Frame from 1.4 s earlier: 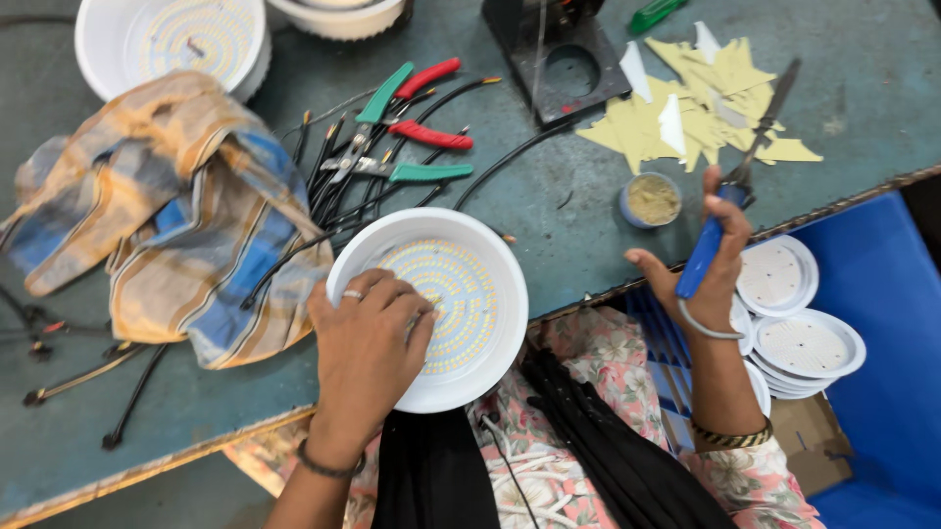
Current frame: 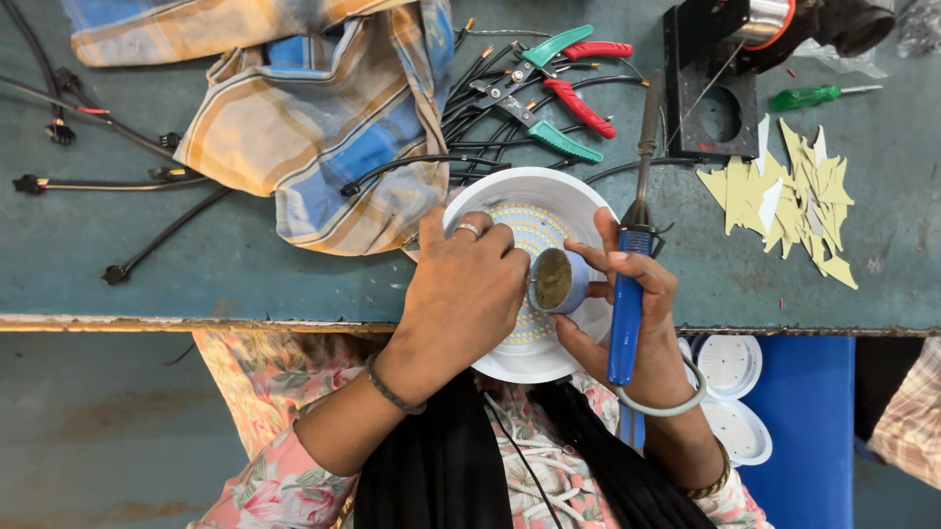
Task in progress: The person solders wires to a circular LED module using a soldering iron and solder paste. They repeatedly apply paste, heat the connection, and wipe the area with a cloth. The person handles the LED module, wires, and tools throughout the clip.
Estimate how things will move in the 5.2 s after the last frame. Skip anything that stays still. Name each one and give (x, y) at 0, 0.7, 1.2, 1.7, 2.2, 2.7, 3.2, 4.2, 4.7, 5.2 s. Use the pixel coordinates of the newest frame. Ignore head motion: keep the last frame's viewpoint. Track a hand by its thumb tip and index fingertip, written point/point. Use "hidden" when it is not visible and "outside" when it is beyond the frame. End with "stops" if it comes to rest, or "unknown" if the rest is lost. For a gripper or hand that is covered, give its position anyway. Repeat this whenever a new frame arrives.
blue soldering iron: (635, 240) (632, 239) (631, 239) (633, 244) (812, 266) (824, 285) (809, 285) (685, 354) (662, 325) (662, 324)
small blue tub of solder paste: (557, 281) (558, 281) (559, 280) (563, 283) (684, 271) (730, 265) stops
round white LED module: (529, 275) (528, 275) (527, 274) (527, 275) (520, 276) (506, 278) (506, 278) (513, 274) stops
left hand: (514, 277)/(508, 271) (518, 278)/(508, 271) (516, 277)/(507, 271) (516, 278)/(506, 270) (513, 278)/(502, 274) (500, 279)/(491, 279) (497, 279)/(489, 281) (501, 277)/(495, 278) stops
right hand: (552, 318)/(615, 262) (551, 319)/(610, 263) (552, 318)/(608, 263) (556, 323)/(611, 268) (656, 314)/(781, 295) (696, 285)/(792, 294) (687, 283)/(781, 286) (690, 352)/(719, 337) (655, 315)/(654, 312) (640, 306)/(638, 301)

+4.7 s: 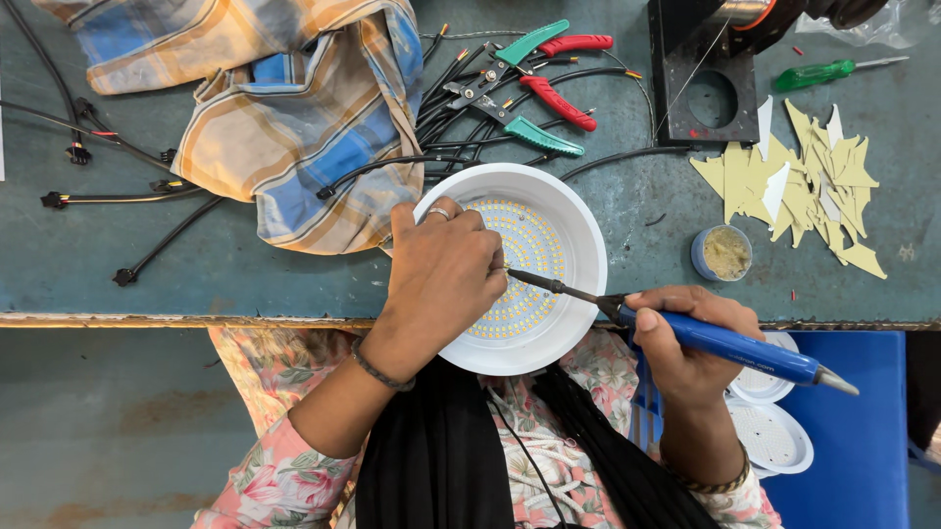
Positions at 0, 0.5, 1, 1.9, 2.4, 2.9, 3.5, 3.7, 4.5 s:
blue soldering iron: (654, 319) (648, 317) (713, 309) (769, 215) (634, 144) (804, 203) (798, 166) (798, 163) (838, 270)
round white LED module: (504, 269) (502, 270) (497, 270) (475, 278) (480, 276) (485, 273) (488, 272) (489, 272) (500, 272)
left hand: (493, 274)/(487, 274) (490, 271)/(485, 274) (487, 274)/(481, 272) (478, 268)/(468, 260) (485, 270)/(473, 264) (491, 274)/(479, 266) stops
right hand: (645, 309)/(646, 305) (623, 298)/(624, 294) (708, 286)/(700, 287) (774, 190)/(768, 189) (616, 190)/(623, 152) (798, 210)/(814, 185) (793, 153)/(826, 157) (799, 151)/(853, 150) (875, 273)/(863, 271)

